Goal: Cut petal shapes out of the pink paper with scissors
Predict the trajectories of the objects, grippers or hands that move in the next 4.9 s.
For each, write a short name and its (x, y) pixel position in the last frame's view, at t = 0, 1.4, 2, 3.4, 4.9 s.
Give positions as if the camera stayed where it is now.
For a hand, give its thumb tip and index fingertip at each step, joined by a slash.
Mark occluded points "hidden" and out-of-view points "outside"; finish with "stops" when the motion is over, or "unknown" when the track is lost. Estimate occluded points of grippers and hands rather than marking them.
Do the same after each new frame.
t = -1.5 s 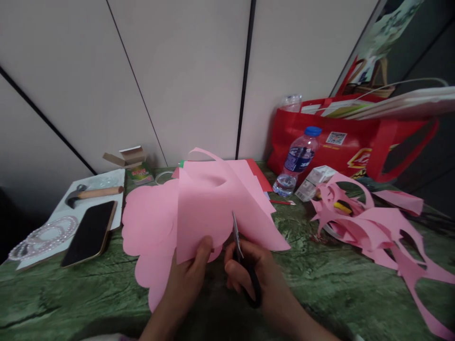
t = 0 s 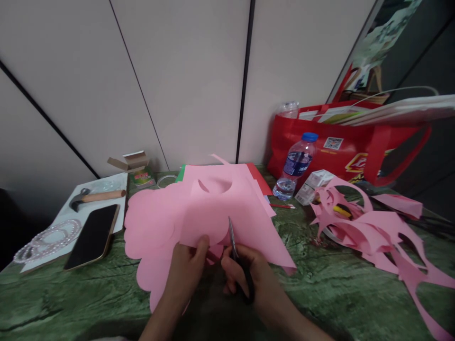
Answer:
pink paper piece with petal outline: (210, 218) (204, 226) (204, 232) (203, 230) (200, 223)
left hand: (209, 233)/(215, 256) (209, 244)/(202, 236) (211, 247)/(208, 245) (210, 245)/(204, 240) (207, 241)/(207, 237)
right hand: (219, 255)/(223, 270) (225, 274)/(226, 269) (228, 279)/(227, 267) (223, 275)/(229, 267) (225, 270)/(231, 270)

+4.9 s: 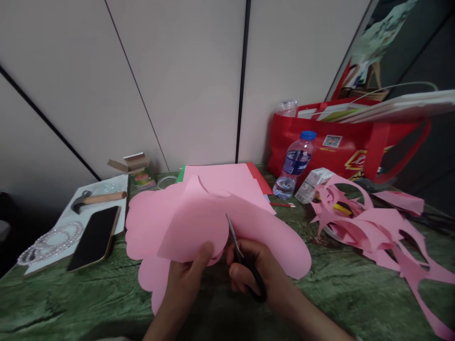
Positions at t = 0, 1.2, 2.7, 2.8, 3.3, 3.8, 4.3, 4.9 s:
pink paper piece with petal outline: (199, 224) (199, 231) (199, 233) (199, 232) (198, 231) (197, 231) (196, 229) (194, 225)
left hand: (206, 241)/(207, 237) (210, 247)/(205, 248) (213, 247)/(214, 274) (213, 246)/(213, 273) (212, 246)/(213, 275) (210, 246)/(211, 277) (209, 244)/(210, 268) (206, 241)/(208, 275)
right hand: (224, 269)/(230, 269) (225, 283)/(227, 266) (223, 288)/(228, 266) (224, 286)/(229, 268) (226, 281)/(230, 270) (225, 280)/(230, 274) (223, 282)/(234, 276) (220, 279)/(232, 274)

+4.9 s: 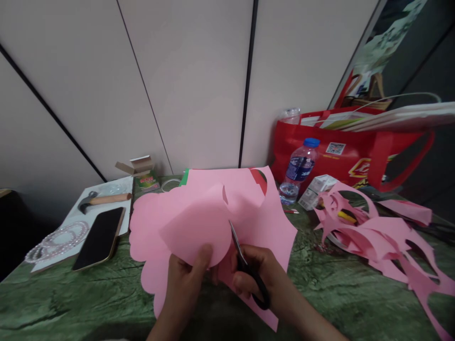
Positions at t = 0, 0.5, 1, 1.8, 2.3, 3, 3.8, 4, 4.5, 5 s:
pink paper piece with petal outline: (200, 227) (196, 226) (203, 235) (201, 234) (201, 233) (201, 233) (200, 230) (202, 228) (204, 238) (206, 239)
left hand: (211, 243)/(212, 277) (212, 238)/(216, 276) (227, 248)/(219, 278) (226, 247)/(218, 285) (223, 247)/(217, 284) (222, 247)/(218, 285) (220, 245)/(219, 282) (220, 243)/(220, 282) (225, 249)/(218, 278) (226, 249)/(220, 278)
right hand: (226, 281)/(236, 277) (223, 280)/(234, 280) (224, 288)/(230, 271) (228, 287)/(233, 275) (226, 286)/(230, 273) (223, 281)/(232, 273) (222, 278)/(233, 278) (222, 278)/(233, 278) (222, 289)/(230, 271) (222, 293)/(231, 271)

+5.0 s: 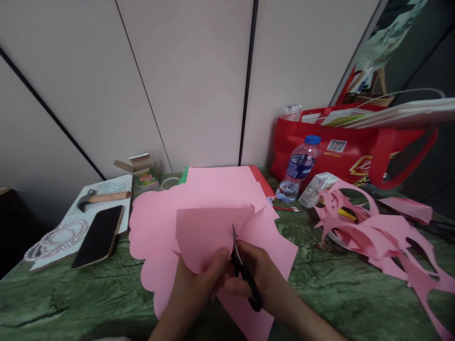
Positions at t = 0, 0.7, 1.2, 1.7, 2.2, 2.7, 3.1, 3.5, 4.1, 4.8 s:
left hand: (226, 248)/(220, 276) (226, 249)/(222, 274) (225, 247)/(219, 273) (225, 247)/(218, 270) (223, 246)/(217, 275) (221, 245)/(216, 277) (220, 245)/(217, 283) (218, 241)/(211, 276) (225, 249)/(221, 272) (224, 248)/(218, 269)
right hand: (222, 292)/(231, 269) (220, 289)/(231, 271) (221, 286)/(227, 273) (223, 282)/(225, 274) (220, 279)/(228, 271) (221, 276)/(229, 274) (222, 274)/(230, 275) (218, 278)/(225, 273) (222, 279)/(228, 267) (223, 277)/(227, 269)

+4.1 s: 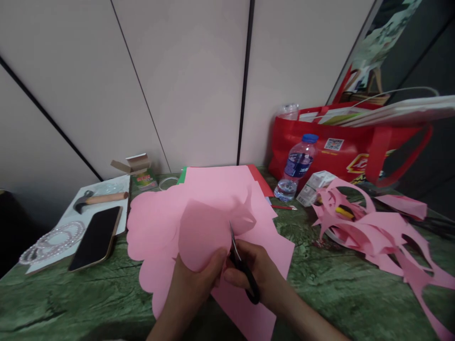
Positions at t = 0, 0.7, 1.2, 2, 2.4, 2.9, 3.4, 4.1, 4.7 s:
left hand: (224, 249)/(219, 273) (222, 248)/(217, 269) (221, 247)/(217, 269) (219, 244)/(212, 279) (223, 249)/(218, 277) (226, 249)/(225, 273) (225, 247)/(221, 277) (221, 245)/(215, 282) (218, 241)/(213, 280)

